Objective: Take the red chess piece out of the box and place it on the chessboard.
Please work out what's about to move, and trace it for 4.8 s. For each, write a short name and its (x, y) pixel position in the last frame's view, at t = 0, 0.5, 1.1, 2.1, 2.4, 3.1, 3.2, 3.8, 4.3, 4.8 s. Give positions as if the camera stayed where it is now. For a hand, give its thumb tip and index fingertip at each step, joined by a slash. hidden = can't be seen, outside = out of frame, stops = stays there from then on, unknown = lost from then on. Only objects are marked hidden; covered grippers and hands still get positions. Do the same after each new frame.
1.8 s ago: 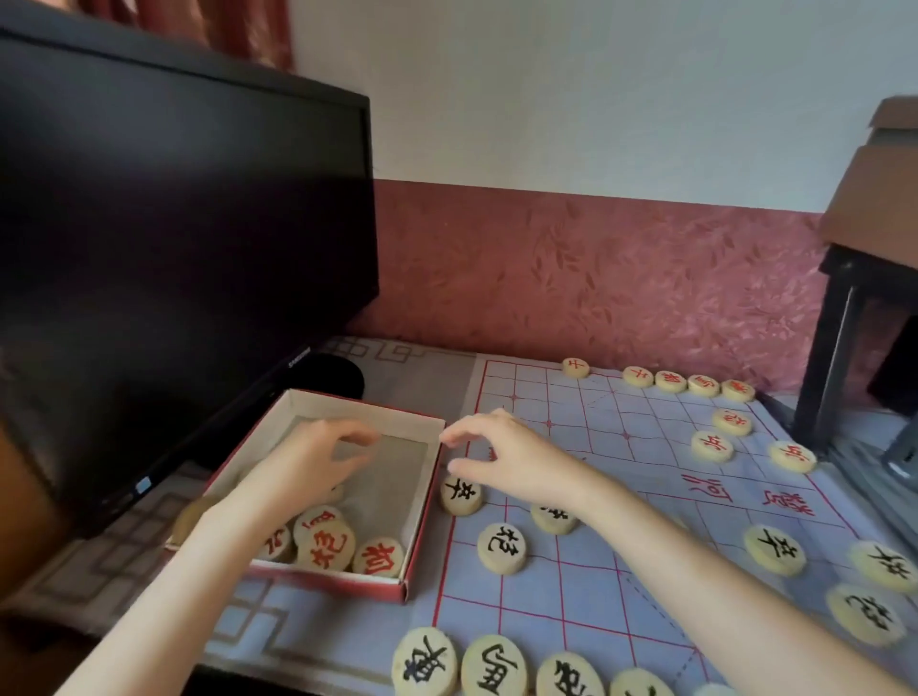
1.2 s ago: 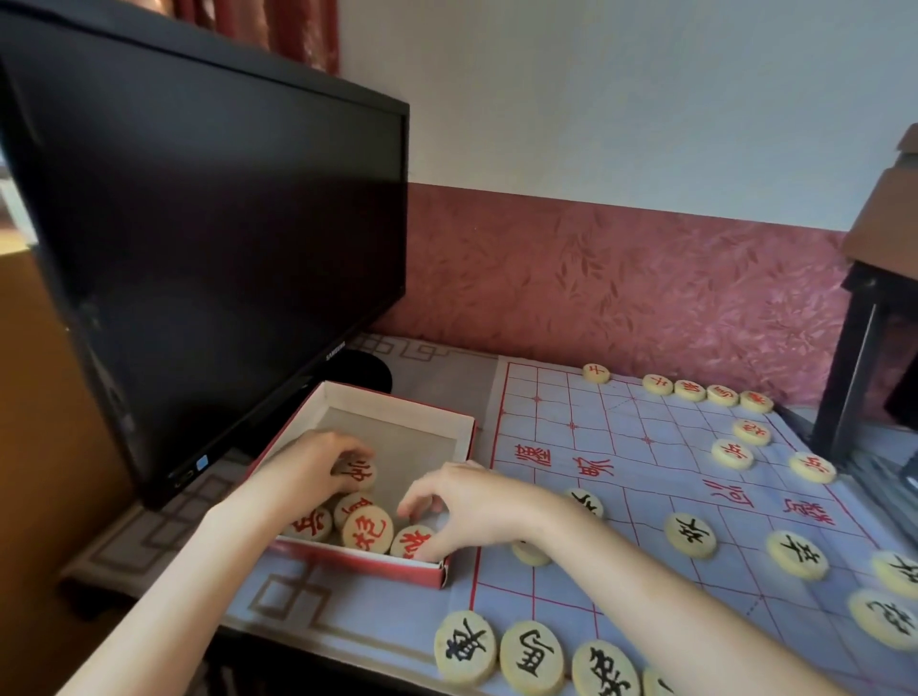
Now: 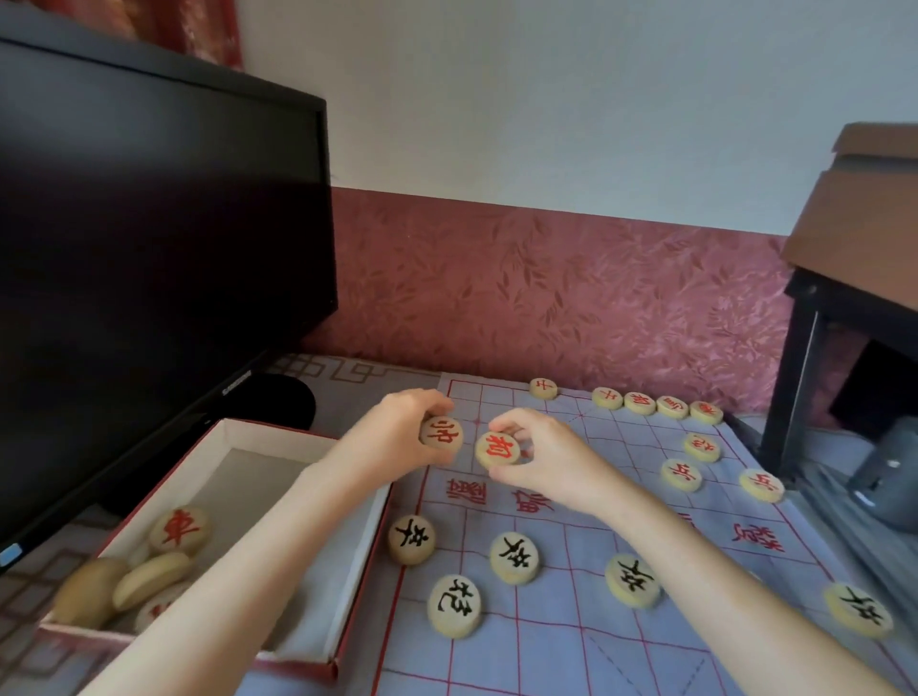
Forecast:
red general chess piece (帅): (442, 435) (553, 406) (578, 388) stops
red elephant chess piece (相): (498, 449) (606, 430) (649, 414) (537, 378) (514, 377) (511, 384) stops
red cannon chess piece (炮): (243, 617) (243, 617) (243, 617) (243, 617) (243, 617) (243, 617) (243, 617) (243, 617) (260, 603) (305, 567)
left hand: (455, 454)/(456, 397) (564, 418)/(564, 391) (588, 398)/(581, 372) (477, 381)/(484, 369) (466, 390)/(472, 379) (461, 387)/(468, 377) (452, 394)/(461, 384) (247, 516)/(271, 490) (225, 576)/(248, 551) (262, 587)/(277, 517)
right hand: (485, 467)/(483, 423) (598, 443)/(593, 413) (642, 425)/(640, 396) (528, 386)/(528, 363) (505, 382)/(510, 360) (493, 379)/(489, 355) (478, 389)/(471, 364) (294, 569)/(271, 513) (266, 617)/(227, 568) (295, 590)/(296, 521)

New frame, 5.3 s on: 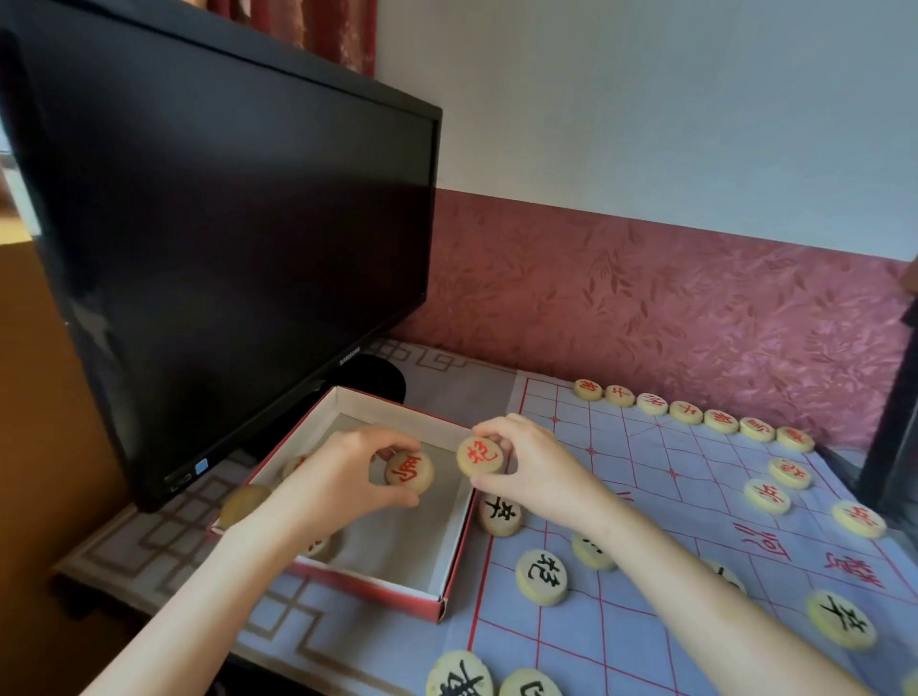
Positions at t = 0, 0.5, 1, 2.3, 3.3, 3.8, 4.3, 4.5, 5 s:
red horse chess piece (馬): (409, 469) (477, 425) (518, 390) (556, 379) stops
red cannon chess piece (炮): (479, 456) (558, 419) (562, 407) (557, 413) stops
red soldier chess piece (兵): hidden (301, 496) (301, 496) (301, 496) (301, 496) (301, 499) (329, 484) (340, 483) (340, 485)
left hand: (420, 498)/(424, 440) (491, 448)/(495, 402) (534, 404)/(530, 373) (553, 371)/(547, 356) (312, 467)/(324, 446) (323, 502)/(325, 465) (352, 486)/(341, 450) (359, 480)/(352, 441) (326, 546)/(325, 512)
right hand: (468, 473)/(465, 430) (549, 433)/(551, 397) (548, 420)/(553, 400) (593, 399)/(585, 385) (326, 518)/(328, 470) (313, 545)/(336, 508) (363, 536)/(372, 496) (375, 512)/(380, 474) (335, 507)/(324, 457)

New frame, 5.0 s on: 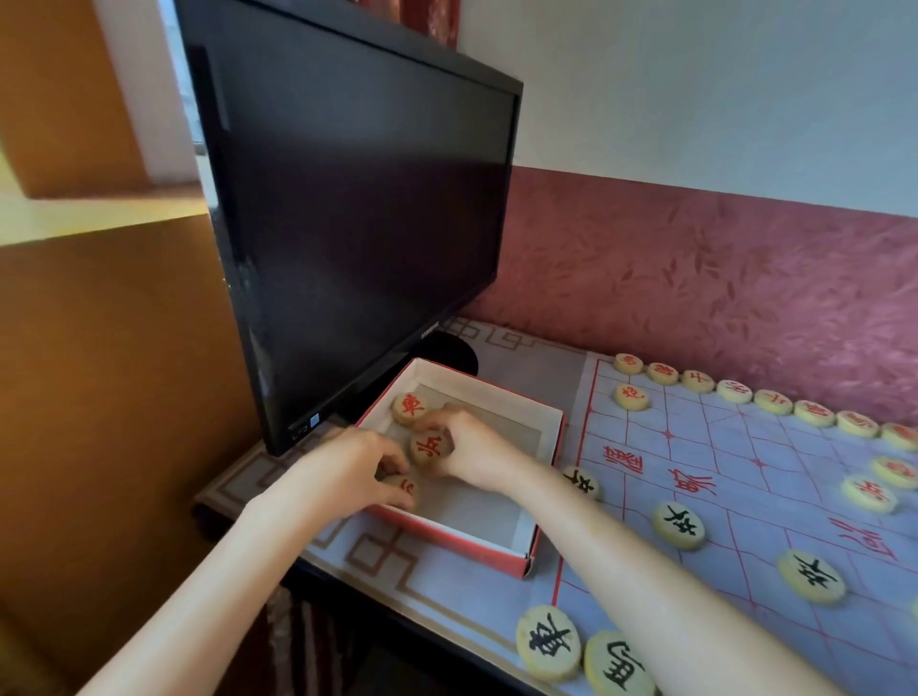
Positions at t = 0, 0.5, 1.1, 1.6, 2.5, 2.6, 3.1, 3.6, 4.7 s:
red soldier chess piece (兵): (427, 448) (474, 447) (556, 410) (714, 428) (768, 457) (769, 456) (765, 456) stops
red soldier chess piece (兵): (402, 489) (419, 467) (500, 422) (647, 401) (677, 428) stops
red soldier chess piece (兵): (345, 463) (345, 463) (345, 463) (345, 463) (345, 463) (345, 463) (345, 463) hidden (376, 486)
left hand: (417, 501)/(413, 472) (435, 483)/(436, 440) (521, 438)/(513, 394) (657, 420)/(655, 388) (694, 445)/(682, 406) (693, 442)/(680, 400) (636, 409)/(643, 387) (451, 428)/(460, 400) (387, 464)/(387, 429)
right hand: (421, 469)/(408, 422) (460, 464)/(459, 418) (543, 426)/(538, 384) (697, 441)/(693, 405) (745, 465)/(750, 433) (745, 461)/(751, 426) (684, 427)/(680, 396) (530, 418)/(521, 388) (430, 421)/(417, 396)

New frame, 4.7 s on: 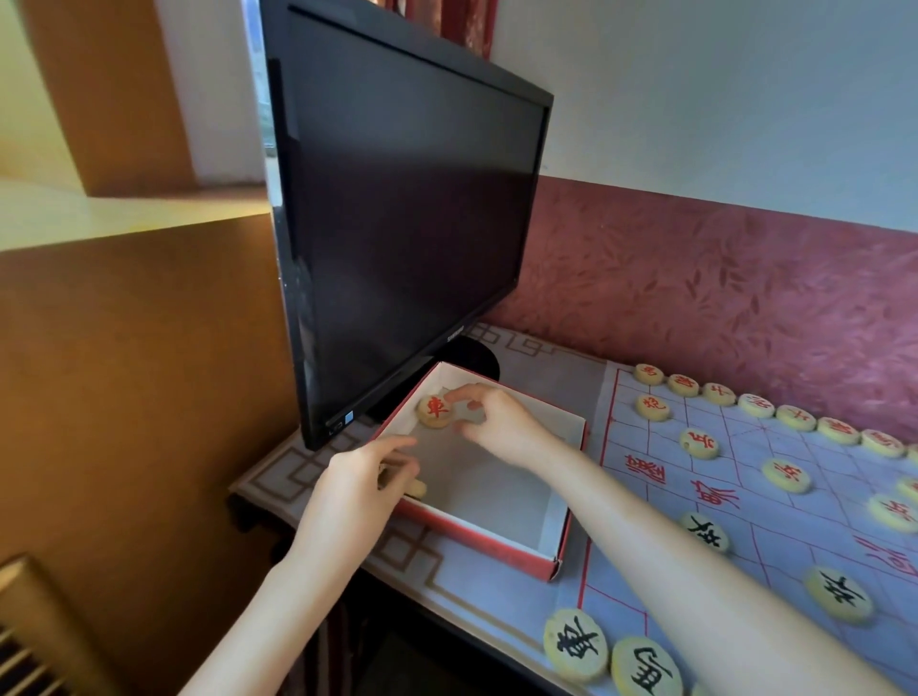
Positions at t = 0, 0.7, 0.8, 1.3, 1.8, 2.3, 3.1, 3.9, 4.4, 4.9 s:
red soldier chess piece (兵): (404, 484) (427, 471) (430, 470) (457, 459) (541, 407) (601, 386) (606, 392) (610, 412) stops
red chariot chess piece (車): (435, 410) (452, 410) (466, 410) (517, 407) (620, 390) (647, 364) (620, 368) stops
left hand: (416, 463)/(417, 429) (435, 491)/(439, 441) (439, 494)/(444, 439) (470, 489)/(472, 439) (555, 436)/(554, 390) (617, 409)/(609, 372) (620, 414)/(616, 382) (625, 433)/(620, 399) (619, 400)/(609, 366) (627, 378)/(643, 369)
right hand: (455, 423)/(442, 398) (436, 421)/(445, 397) (450, 424)/(459, 396) (503, 424)/(507, 383) (608, 406)/(609, 368) (638, 377)/(640, 349) (609, 374)/(612, 352) (637, 368)/(631, 348) (654, 376)/(645, 354) (672, 427)/(655, 397)

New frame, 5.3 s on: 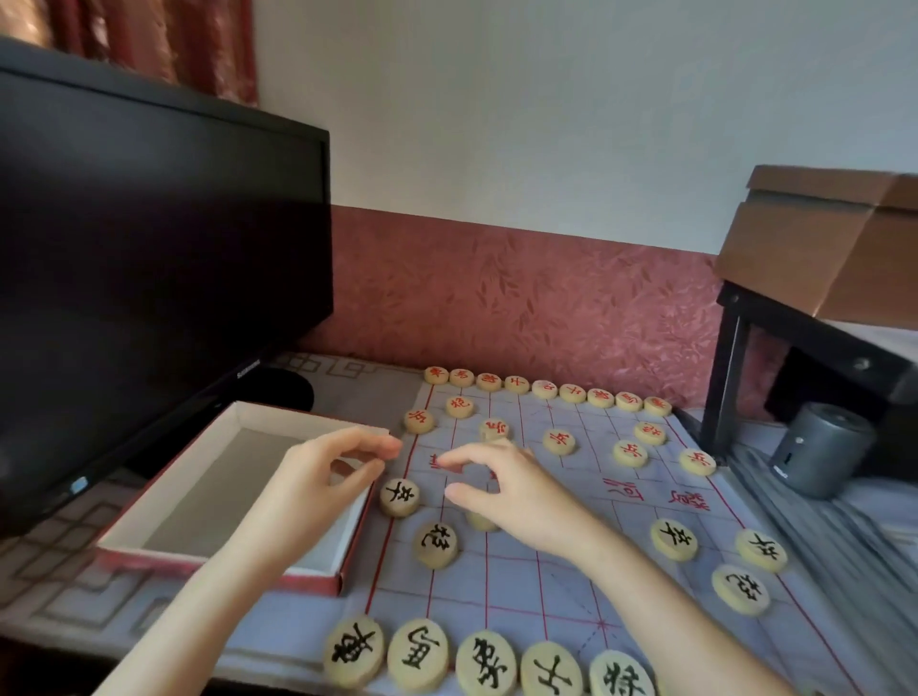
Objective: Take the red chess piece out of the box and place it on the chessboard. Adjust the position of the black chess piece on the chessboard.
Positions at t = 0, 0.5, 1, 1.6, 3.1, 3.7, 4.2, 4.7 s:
left hand: (384, 461)/(406, 450) (341, 642)/(353, 603) outside/(361, 615) (358, 686)/(356, 595) (353, 689)/(349, 599) outside/(353, 604) (352, 683)/(342, 597) outside/(496, 618)
right hand: (445, 482)/(432, 457) (403, 621)/(398, 563) (395, 661)/(401, 576) outside/(409, 586) outside/(417, 605) outside/(418, 613) outside/(431, 601) outside/(543, 626)

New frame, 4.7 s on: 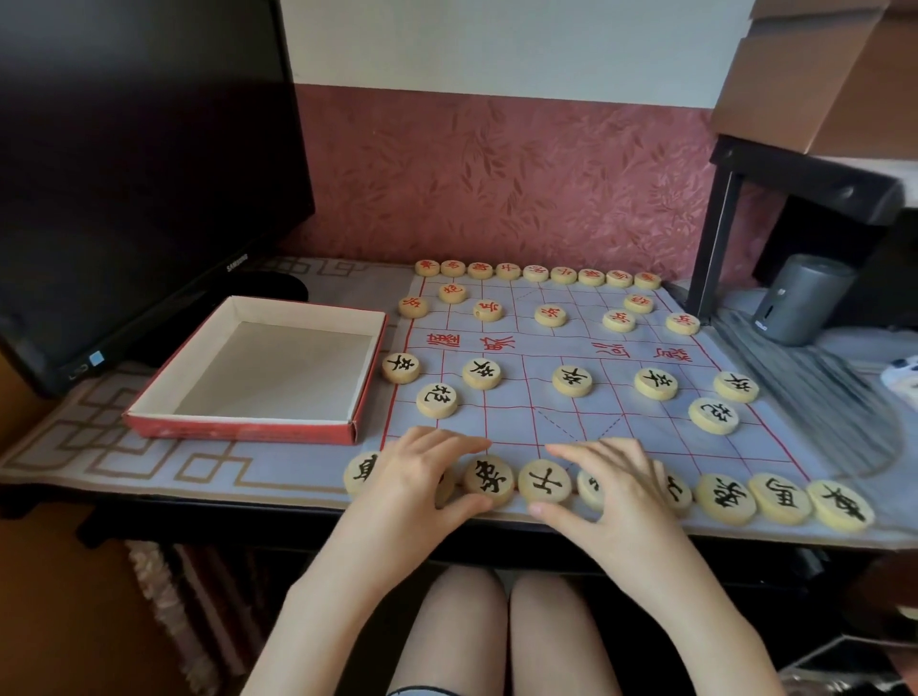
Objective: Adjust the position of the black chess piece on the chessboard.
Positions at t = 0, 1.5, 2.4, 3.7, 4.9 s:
black general chess piece (将): (591, 487) (591, 487) (591, 487) (617, 483) (611, 483)
left hand: (500, 501)/(494, 441) (514, 504)/(504, 446) (530, 503)/(517, 439) (645, 509)/(622, 451) (638, 507)/(611, 455)
right hand: (519, 509)/(536, 446) (530, 511)/(529, 453) (548, 501)/(546, 441) (648, 511)/(641, 447) (652, 517)/(641, 464)

